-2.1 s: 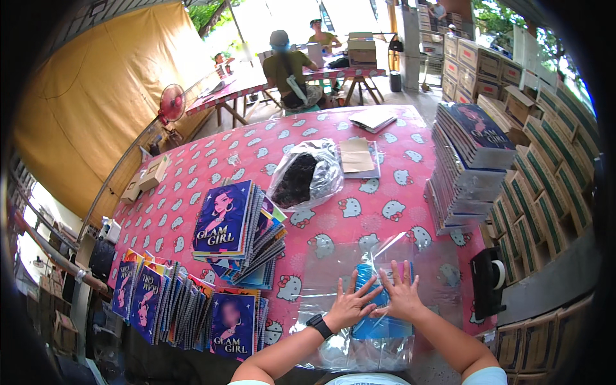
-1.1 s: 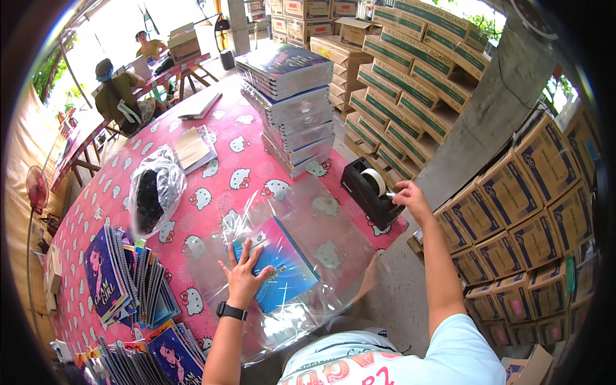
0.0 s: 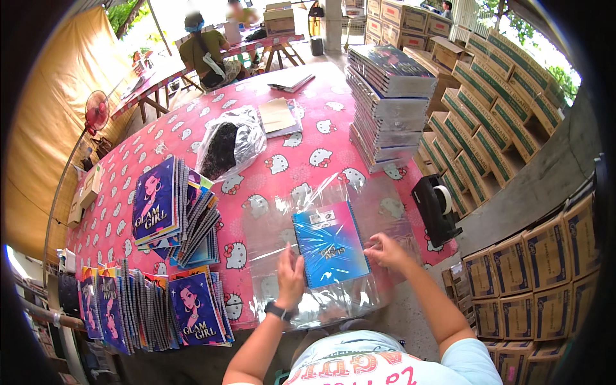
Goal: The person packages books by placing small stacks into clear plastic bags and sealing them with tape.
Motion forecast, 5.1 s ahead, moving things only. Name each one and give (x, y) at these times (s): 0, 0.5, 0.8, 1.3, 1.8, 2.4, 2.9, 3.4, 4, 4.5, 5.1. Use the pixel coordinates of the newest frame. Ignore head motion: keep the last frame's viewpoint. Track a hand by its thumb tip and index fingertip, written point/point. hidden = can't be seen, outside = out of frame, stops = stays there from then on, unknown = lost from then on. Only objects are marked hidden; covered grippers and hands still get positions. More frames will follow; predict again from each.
stack of spiral notebooks in clear plastic bag: (330, 245) (324, 213) (318, 243) (324, 246) (319, 246) (318, 239) (325, 239) stops
left hand: (309, 258)/(297, 241) (316, 240)/(287, 205) (316, 268)/(278, 225) (314, 280)/(305, 276) (309, 289)/(297, 248) (319, 297)/(328, 248) (317, 292)/(331, 247) (315, 290)/(330, 248) (313, 291)/(328, 248) (306, 276)/(315, 243) (306, 221)/(299, 199)
right hand: (363, 251)/(369, 237) (349, 229)/(354, 188) (340, 259)/(343, 212) (354, 267)/(344, 245) (360, 269)/(334, 253) (358, 285)/(331, 252) (457, 225)/(456, 228) (451, 222)/(452, 228) (401, 243)/(404, 249) (354, 243)/(358, 220) (334, 199)/(332, 187)

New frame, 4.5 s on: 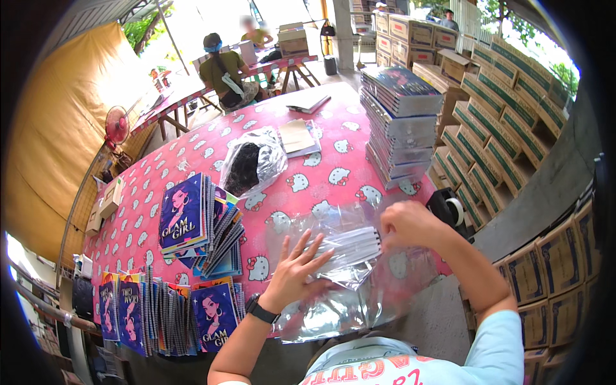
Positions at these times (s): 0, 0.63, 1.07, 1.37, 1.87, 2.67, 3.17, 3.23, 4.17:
left hand: (327, 285)/(335, 254) (327, 233)/(320, 213) (331, 274)/(333, 242) (334, 272)/(340, 256) (332, 248)/(319, 233) (321, 271)/(336, 248) (332, 272)/(337, 263) (332, 271)/(336, 263) (325, 241)/(320, 239)
right hand: (371, 253)/(375, 232) (353, 212)/(351, 202) (359, 270)/(341, 244) (359, 264)/(351, 255) (349, 250)/(352, 238) (369, 265)/(364, 229) (364, 265)/(362, 255) (363, 267)/(361, 255) (453, 222)/(455, 221)

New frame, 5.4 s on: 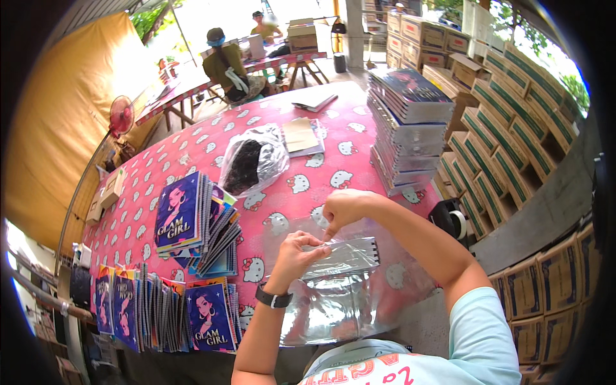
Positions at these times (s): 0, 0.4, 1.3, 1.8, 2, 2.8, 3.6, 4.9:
left hand: (328, 251)/(321, 248) (337, 255)/(324, 230) (317, 275)/(302, 245) (311, 227)/(306, 214) (311, 218)/(303, 195) (305, 271)/(298, 262) (319, 315)/(321, 270) (319, 315)/(339, 276)
right hand: (326, 243)/(338, 228) (342, 239)/(353, 236) (359, 265)/(358, 231) (375, 259)/(375, 251) (386, 273)/(386, 267) (370, 288)/(362, 264) (365, 308)/(335, 282) (454, 273)/(454, 276)

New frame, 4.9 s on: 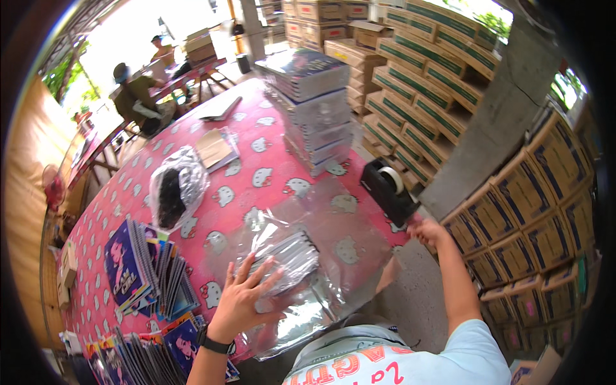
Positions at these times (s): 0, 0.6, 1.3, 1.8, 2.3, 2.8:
left hand: (283, 317)/(284, 273) (284, 312)/(280, 270) (257, 269)/(252, 247) (274, 260)/(279, 248) (261, 247)/(276, 245) (240, 245)/(223, 227)
right hand: (407, 227)/(408, 230) (291, 257)/(301, 230) (262, 222)/(256, 214) (269, 239)/(264, 234) (263, 233)/(258, 226) (259, 238)/(250, 225)

